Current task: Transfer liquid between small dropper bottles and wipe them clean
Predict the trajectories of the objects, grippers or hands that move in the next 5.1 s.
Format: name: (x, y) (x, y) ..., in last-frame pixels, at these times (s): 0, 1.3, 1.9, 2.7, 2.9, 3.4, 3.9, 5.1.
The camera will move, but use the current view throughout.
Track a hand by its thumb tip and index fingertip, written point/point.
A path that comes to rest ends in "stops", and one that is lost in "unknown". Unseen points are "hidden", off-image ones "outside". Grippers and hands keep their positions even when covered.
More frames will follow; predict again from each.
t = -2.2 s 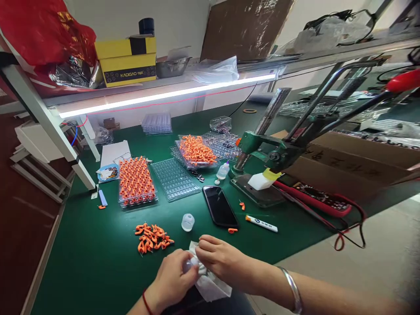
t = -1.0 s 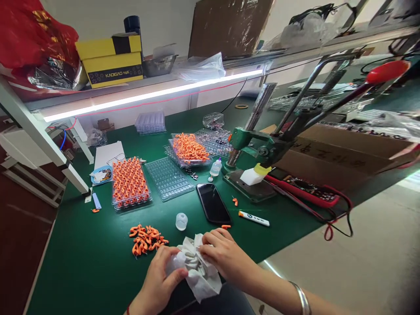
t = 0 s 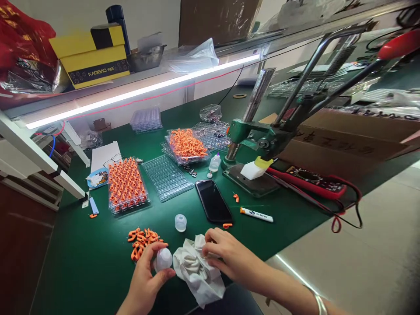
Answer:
small translucent dropper bottle: (163, 259) (189, 284) (160, 240) (157, 224) (157, 224) (160, 226) (164, 230) (165, 228)
small translucent dropper bottle: (180, 223) (180, 223) (183, 226) (187, 233) (187, 234) stops
left hand: (172, 270)/(166, 249) (204, 312)/(196, 274) (173, 248)/(163, 233) (165, 234)/(166, 216) (162, 233)/(165, 216) (157, 227)/(166, 216) (149, 220)/(168, 223) (156, 218)/(169, 223)
right hand: (210, 256)/(206, 259) (202, 228)/(194, 220) (183, 233)/(178, 220) (185, 243)/(179, 227) (185, 243)/(179, 227) (186, 243)/(179, 228) (185, 246)/(178, 230) (185, 247)/(178, 229)

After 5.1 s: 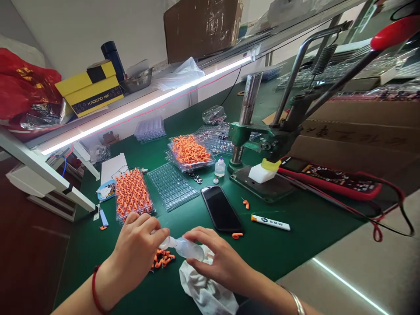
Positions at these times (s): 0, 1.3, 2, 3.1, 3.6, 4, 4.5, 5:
small translucent dropper bottle: (165, 242) (164, 240) (161, 240) (157, 237) (168, 244) (178, 238) (182, 240) (183, 243)
small translucent dropper bottle: (189, 249) (188, 249) (188, 249) (187, 247) (191, 228) (195, 233) stops
left hand: (156, 231)/(168, 236) (156, 232)/(166, 234) (149, 233)/(165, 233) (164, 250)/(165, 228) (177, 252)/(170, 235) (187, 247)/(180, 231) (187, 251)/(186, 235) (193, 251)/(189, 238)
right hand: (189, 260)/(182, 242) (187, 258)/(181, 242) (187, 258)/(181, 242) (186, 257)/(181, 240) (191, 234)/(187, 222) (212, 258)/(210, 263) (204, 246)/(204, 252) (187, 231)/(188, 239)

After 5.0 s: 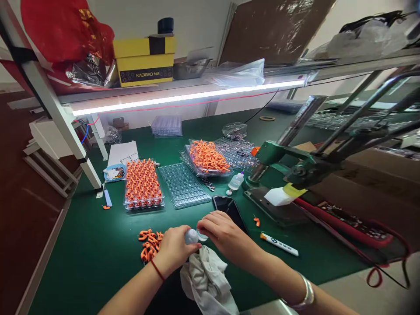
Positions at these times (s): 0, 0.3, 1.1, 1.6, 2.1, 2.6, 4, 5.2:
small translucent dropper bottle: (190, 237) (192, 238) (198, 238) (213, 255) (225, 261) (240, 218) (223, 176) (222, 179)
white wiping cloth: (207, 282) (207, 282) (207, 282) (207, 282) (207, 282) (207, 282) hidden (198, 269)
left hand: (201, 247)/(196, 235) (201, 248)/(197, 238) (202, 247)/(199, 236) (215, 271)/(211, 261) (216, 268)/(220, 264) (250, 237)/(235, 206) (229, 176)/(225, 174) (193, 237)/(199, 216)
right hand: (202, 226)/(200, 235) (204, 227)/(198, 235) (202, 225)/(201, 234) (227, 239)/(226, 256) (243, 249)/(239, 265) (258, 201)/(262, 209) (225, 170)/(223, 163) (207, 284)/(199, 277)

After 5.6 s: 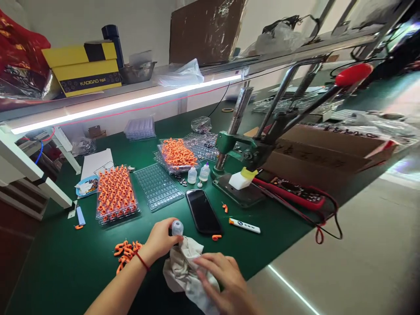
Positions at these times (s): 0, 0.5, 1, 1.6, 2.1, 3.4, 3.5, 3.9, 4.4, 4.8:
small translucent dropper bottle: (177, 229) (171, 224) (170, 224) (166, 234) (159, 258) (158, 265) (158, 265) (158, 264) (157, 267) (161, 273)
white wiping cloth: (188, 272) (187, 268) (187, 268) (187, 268) (186, 264) (175, 275) stops
small white nozzle cap: (199, 185) (199, 185) (197, 183) (181, 226) (178, 228) (178, 228) (176, 229) (166, 237) (158, 253) (167, 258)
left hand: (180, 238)/(183, 226) (179, 232)/(176, 226) (179, 232)/(175, 221) (177, 243)/(173, 229) (168, 270)/(165, 246) (168, 273)/(166, 254) (168, 274)/(166, 254) (168, 273)/(168, 254) (166, 278)/(170, 258) (169, 290)/(175, 267)
right hand: (201, 270)/(191, 260) (204, 188)/(204, 186) (190, 184)/(191, 183) (183, 230)/(176, 226) (187, 265)/(181, 266) (181, 230)/(173, 223) (174, 232)/(172, 231) (165, 234)/(166, 233) (161, 248)/(160, 249) (162, 260)/(167, 261)

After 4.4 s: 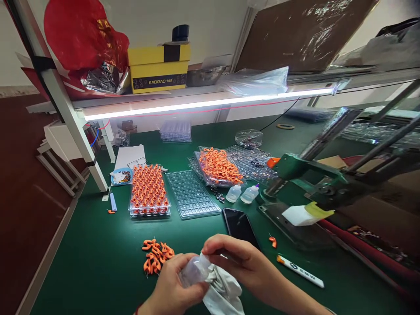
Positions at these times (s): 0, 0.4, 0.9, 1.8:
small translucent dropper bottle: (194, 272) (200, 280) (206, 279) (210, 279)
small white nozzle cap: (204, 260) (213, 269) (218, 267) (220, 264)
left hand: (207, 287)/(209, 268) (213, 301)/(218, 281) (219, 300)/(221, 279) (237, 313)/(228, 298)
right hand: (209, 256)/(206, 257) (209, 269)/(211, 271) (226, 272)/(210, 266) (223, 273)/(211, 266)

